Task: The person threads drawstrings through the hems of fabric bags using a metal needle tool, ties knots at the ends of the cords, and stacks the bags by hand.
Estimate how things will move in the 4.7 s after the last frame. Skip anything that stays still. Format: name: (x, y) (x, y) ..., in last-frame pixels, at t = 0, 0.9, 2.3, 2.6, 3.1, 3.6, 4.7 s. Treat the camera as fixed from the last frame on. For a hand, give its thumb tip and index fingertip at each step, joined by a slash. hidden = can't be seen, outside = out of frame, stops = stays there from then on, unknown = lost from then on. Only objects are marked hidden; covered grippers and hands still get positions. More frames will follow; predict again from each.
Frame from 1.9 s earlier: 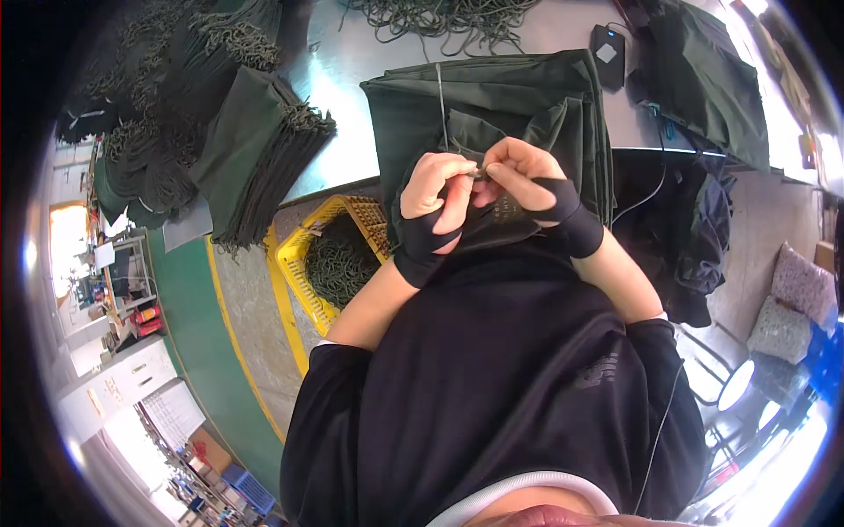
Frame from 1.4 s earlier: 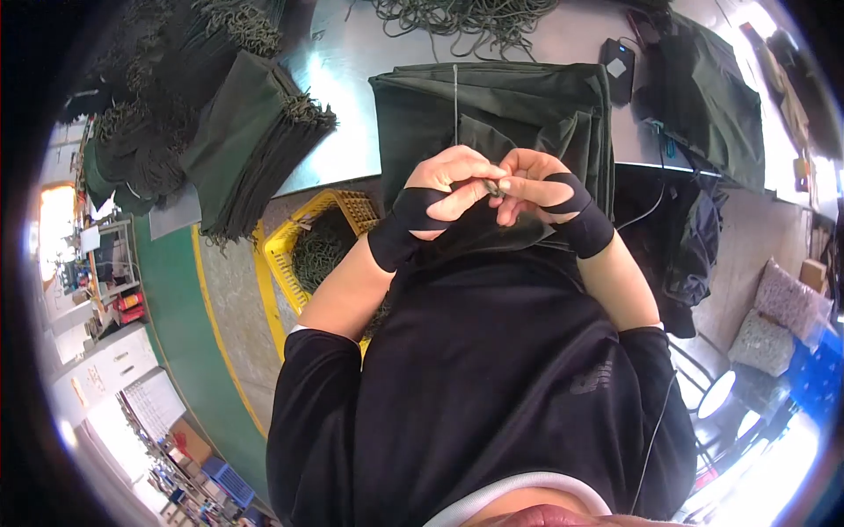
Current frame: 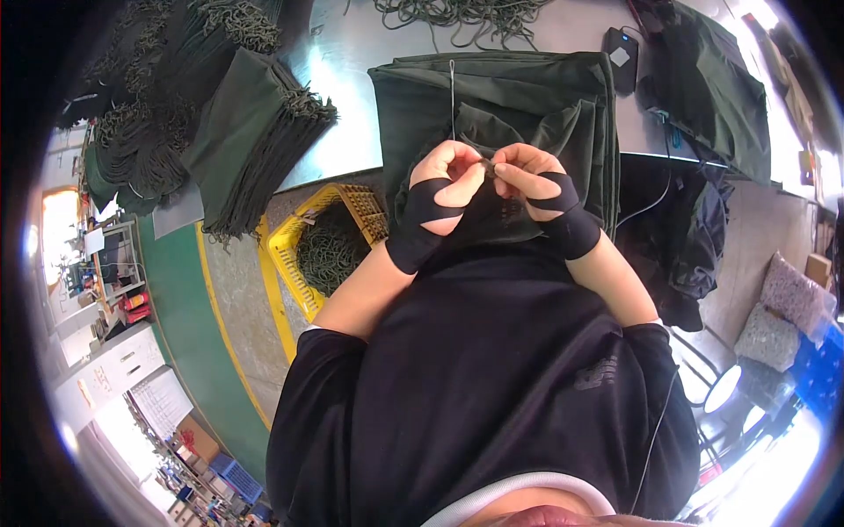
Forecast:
dark green fabric bag: (508, 165) (507, 164) (490, 172) (496, 146) (434, 104) (307, 101) (242, 146)
long metal threading needle: (452, 105) (454, 105) hidden hidden (551, 115) outside (314, 103)
left hand: (479, 167)/(478, 161) (450, 178)/(455, 186) (544, 230)/(545, 210) (350, 168)/(334, 134) (340, 193)/(331, 170) (240, 166)/(228, 144) (243, 228)/(239, 218)
right hand: (501, 164)/(494, 166) (502, 168)/(497, 168) (520, 146)/(537, 131) (604, 9)/outside (577, 149)/(559, 106) outside (315, 112)/(312, 98)

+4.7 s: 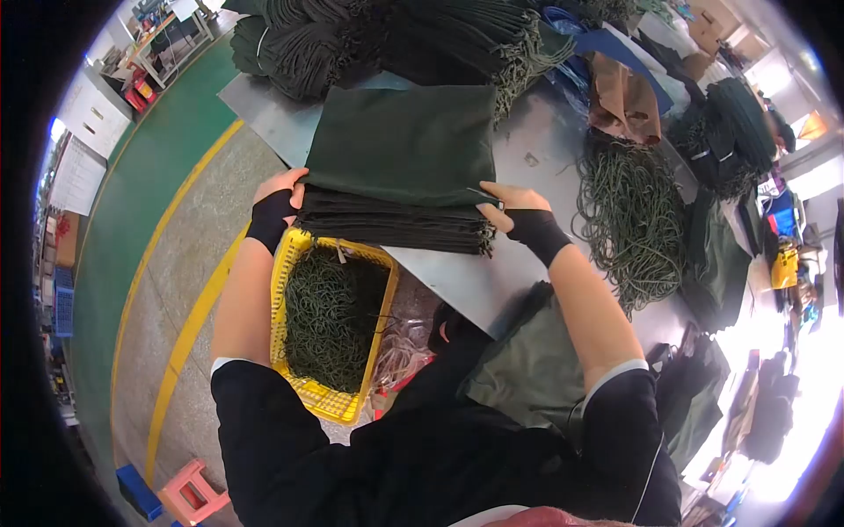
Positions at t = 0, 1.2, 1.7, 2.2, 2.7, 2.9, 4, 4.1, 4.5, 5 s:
dark green fabric bag: (402, 142) (411, 163) (415, 130) (412, 110) stops
long metal threading needle: (488, 196) (451, 123) (612, 234) (586, 412) (592, 439) (588, 437) (589, 420) (587, 417) (587, 407) (620, 360)
right hand: (484, 208)/(487, 187) (463, 133)/(453, 109) (595, 227)/(592, 190) (578, 406)/(584, 385) (587, 435)/(597, 419) (582, 435)/(593, 420) (588, 422)/(591, 409) (587, 422)/(590, 407) (588, 415)/(591, 400) (621, 369)/(622, 359)

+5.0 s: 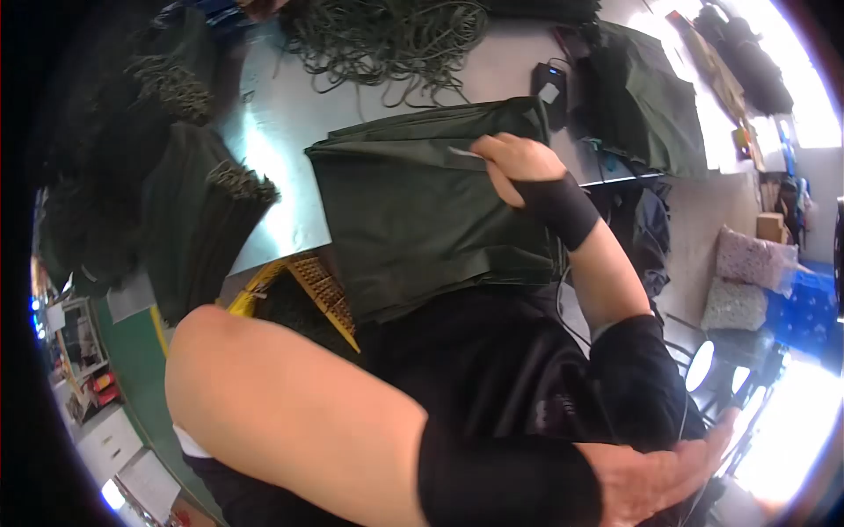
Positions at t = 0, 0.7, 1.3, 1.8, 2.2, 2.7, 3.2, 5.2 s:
long metal threading needle: (477, 155) (483, 180) (488, 205) (516, 267) (531, 277) (519, 232) (482, 177) hidden
green drawstring cord: hidden (415, 69) (441, 178) (469, 261) (486, 273) (466, 274) (479, 291) (463, 130)
left hand: (656, 465)/(698, 423) (319, 205)/(317, 185) (428, 189)/(440, 174) (403, 129)/(414, 130) (342, 54)/(351, 56) (321, 56)/(322, 54) (433, 178)/(440, 169) (479, 194)/(480, 178)
right hand: (489, 162)/(481, 152) (409, 49)/(418, 48) (459, 211)/(458, 202) (482, 284)/(484, 279) (497, 297)/(500, 291) (518, 244)/(511, 227) (495, 192)/(472, 180) (784, 257)/(781, 250)

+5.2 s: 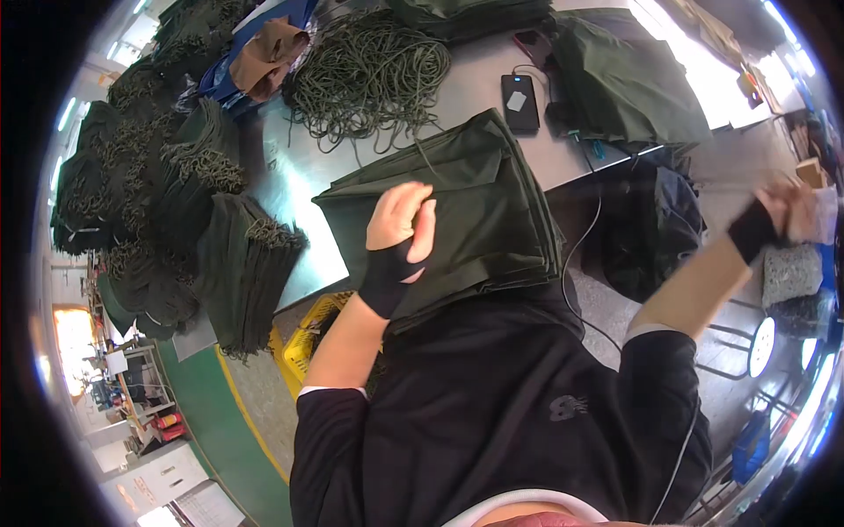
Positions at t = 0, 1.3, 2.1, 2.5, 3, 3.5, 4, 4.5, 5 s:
dark green fabric bag: (455, 217) (458, 222) (433, 220) (429, 221) (433, 222) (440, 217) (441, 207) (459, 218) (441, 252)
long metal threading needle: hidden (537, 180) (529, 245) (519, 251) (540, 258) (525, 256) (525, 249) (505, 226) (500, 265)
green drawstring cord: (429, 161) (559, 140) (589, 228) (587, 235) (588, 226) (581, 229) (578, 225) (510, 245) (552, 209)
left hand: (436, 210)/(434, 197) (480, 169)/(476, 167) (487, 236)/(487, 236) (489, 243)/(484, 239) (495, 245)/(489, 249) (489, 244)/(476, 258) (491, 238)/(495, 250) (442, 202)/(443, 219) (482, 253)/(494, 247)
right hand: (792, 185)/(787, 179) (526, 179)/(525, 171) (524, 246)/(519, 237) (515, 248)/(508, 243) (509, 252)/(512, 252) (506, 251)/(509, 249) (502, 247)/(503, 249) (564, 253)/(548, 234) (508, 264)/(483, 241)

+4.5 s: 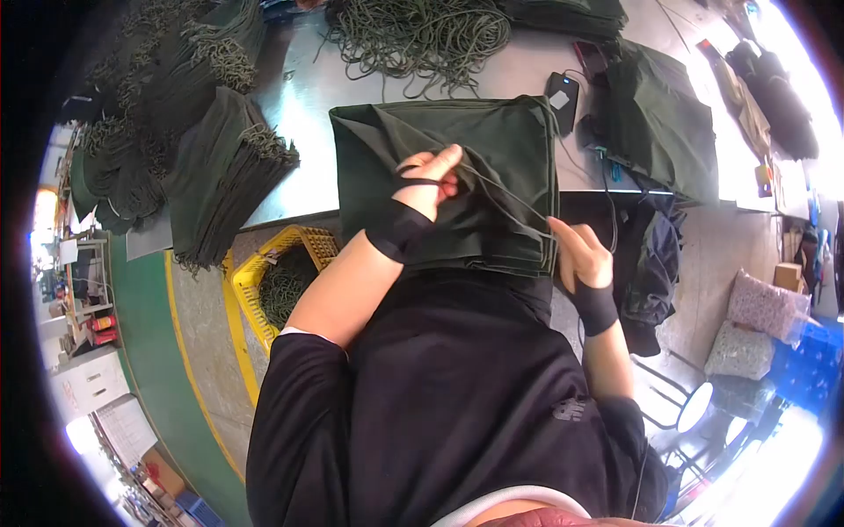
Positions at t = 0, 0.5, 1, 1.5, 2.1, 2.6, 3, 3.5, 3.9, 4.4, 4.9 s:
dark green fabric bag: (455, 178) (422, 208) (412, 230) (416, 235) (424, 229) (411, 186) (394, 127) outside (384, 127) stops
long metal threading needle: (514, 198) (507, 232) hidden hidden hidden (359, 115) outside (746, 23) (620, 89) (458, 200) (458, 192)
green drawstring cord: (514, 217) (573, 196) (552, 217) (531, 219) (539, 216) (490, 223) (441, 230) outside (375, 152) stops
left hand: (461, 152)/(455, 169) (487, 215)/(499, 214) (442, 250)/(451, 250) (315, 220)/(348, 204) (332, 220)/(359, 221) (360, 131)/(378, 130) (388, 35)/(400, 28) outside (431, 212)/(417, 187) (442, 187)/(433, 185) (444, 184)/(439, 184)
right hand: (563, 243)/(555, 219) (513, 234)/(500, 202) (483, 256)/(448, 241) (515, 257)/(488, 246) (518, 253)/(488, 241) (462, 201)/(448, 183) outside unknown

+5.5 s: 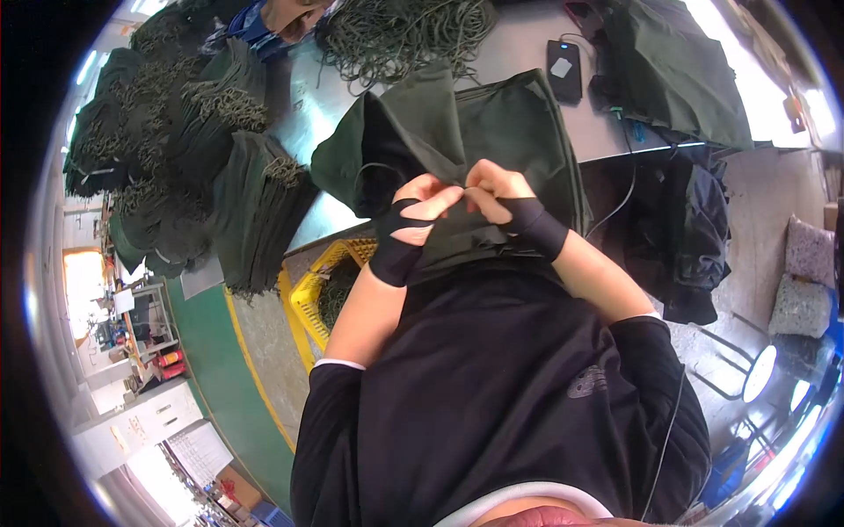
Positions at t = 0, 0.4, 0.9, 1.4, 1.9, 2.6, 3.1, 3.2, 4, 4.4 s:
dark green fabric bag: (398, 138) (390, 132) (389, 139) (384, 177) (391, 205) (399, 216) (363, 186) (371, 177) (383, 180) (388, 172)
long metal threading needle: (472, 191) (470, 175) (485, 181) hidden hidden hidden (338, 171) (356, 153) (416, 81) (428, 65)
green drawstring cord: (382, 167) (463, 157) (461, 171) hidden hidden (320, 259) (325, 224) (331, 209) (383, 162) (385, 154)
left hand: (453, 183)/(452, 193) (416, 145)/(415, 156) (446, 169)/(445, 181) (454, 219)/(468, 201) (403, 245)/(415, 221) (320, 247)/(346, 221) (372, 196)/(377, 194) (383, 192)/(386, 182) (416, 189)/(415, 171) (398, 153)/(414, 147)
right hand: (470, 189)/(471, 188) (518, 198)/(509, 180) (526, 210)/(512, 186) (461, 224)/(438, 201) (476, 231)/(439, 225) (509, 244)/(471, 241) (451, 229)/(430, 212) (434, 185)/(419, 161) (417, 41)/(416, 57) (429, 68)/(412, 63)

